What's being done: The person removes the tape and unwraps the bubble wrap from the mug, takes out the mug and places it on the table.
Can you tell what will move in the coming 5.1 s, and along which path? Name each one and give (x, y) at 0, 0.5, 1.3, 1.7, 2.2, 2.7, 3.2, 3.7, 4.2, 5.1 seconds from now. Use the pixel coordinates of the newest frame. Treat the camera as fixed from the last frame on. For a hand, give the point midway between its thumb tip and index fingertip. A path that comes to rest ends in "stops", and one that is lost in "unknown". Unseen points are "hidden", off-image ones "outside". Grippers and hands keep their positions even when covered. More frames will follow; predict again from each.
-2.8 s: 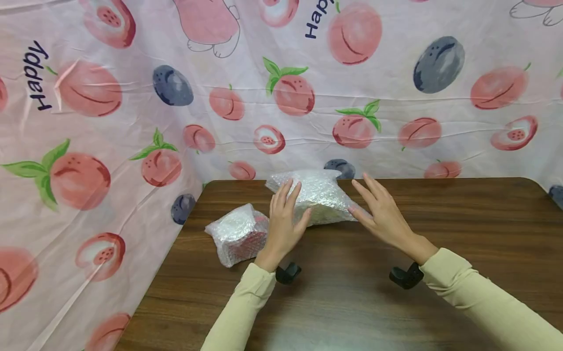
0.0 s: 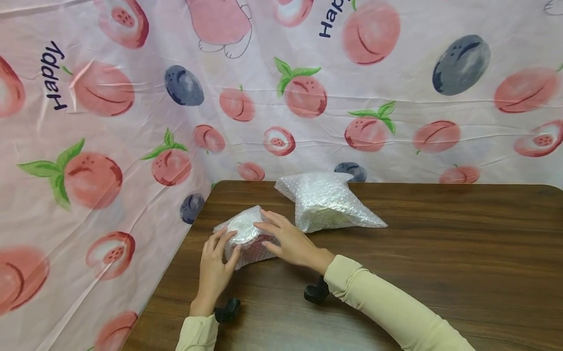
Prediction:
left hand: (229, 239) (229, 239) (230, 239) (228, 240) (228, 239) (233, 249) stops

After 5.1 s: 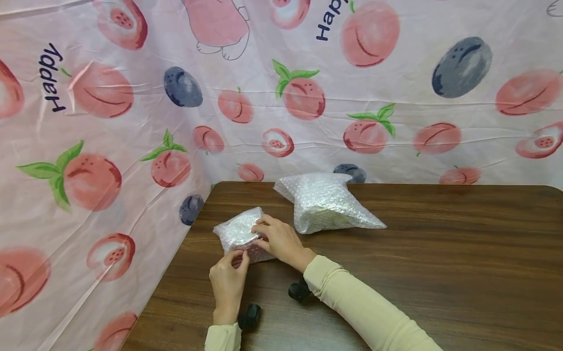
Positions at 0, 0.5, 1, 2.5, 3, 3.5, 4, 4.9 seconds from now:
left hand: (235, 251) (235, 253) (235, 255) (229, 258) (223, 250) (220, 244) (223, 243) (224, 242)

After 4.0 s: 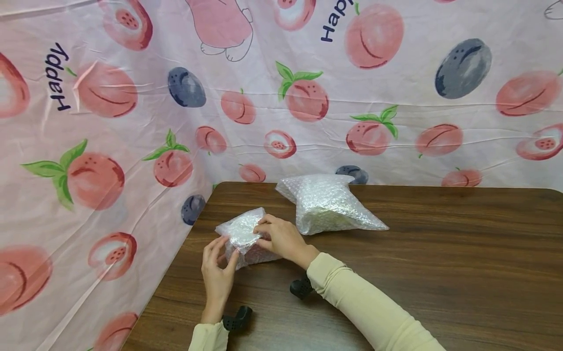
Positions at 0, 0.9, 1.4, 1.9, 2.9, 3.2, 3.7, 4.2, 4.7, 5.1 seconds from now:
right hand: (245, 237) (246, 235) (245, 229) (245, 221) (247, 215) (247, 213) (248, 203) (243, 196) (245, 193) (247, 194)

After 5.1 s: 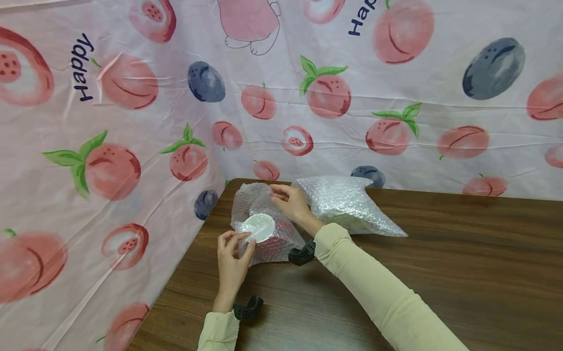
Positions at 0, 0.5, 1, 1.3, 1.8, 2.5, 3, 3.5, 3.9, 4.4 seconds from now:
right hand: (262, 192) (262, 192) (265, 198) (266, 205) (265, 218) (262, 223) stops

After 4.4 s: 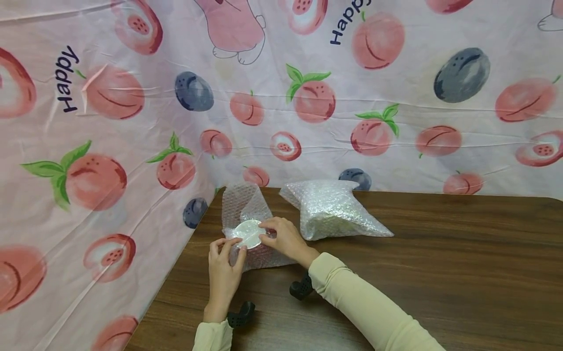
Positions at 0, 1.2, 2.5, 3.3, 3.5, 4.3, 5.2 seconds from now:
left hand: (235, 243) (230, 241) (214, 241) (203, 245) (201, 246) (192, 255) (188, 265)

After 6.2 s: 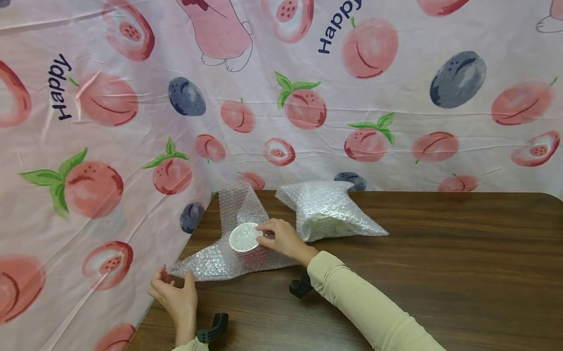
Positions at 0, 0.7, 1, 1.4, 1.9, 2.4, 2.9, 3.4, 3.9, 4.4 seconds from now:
left hand: (166, 269) (184, 252) (207, 246) (225, 242) (232, 242) stops

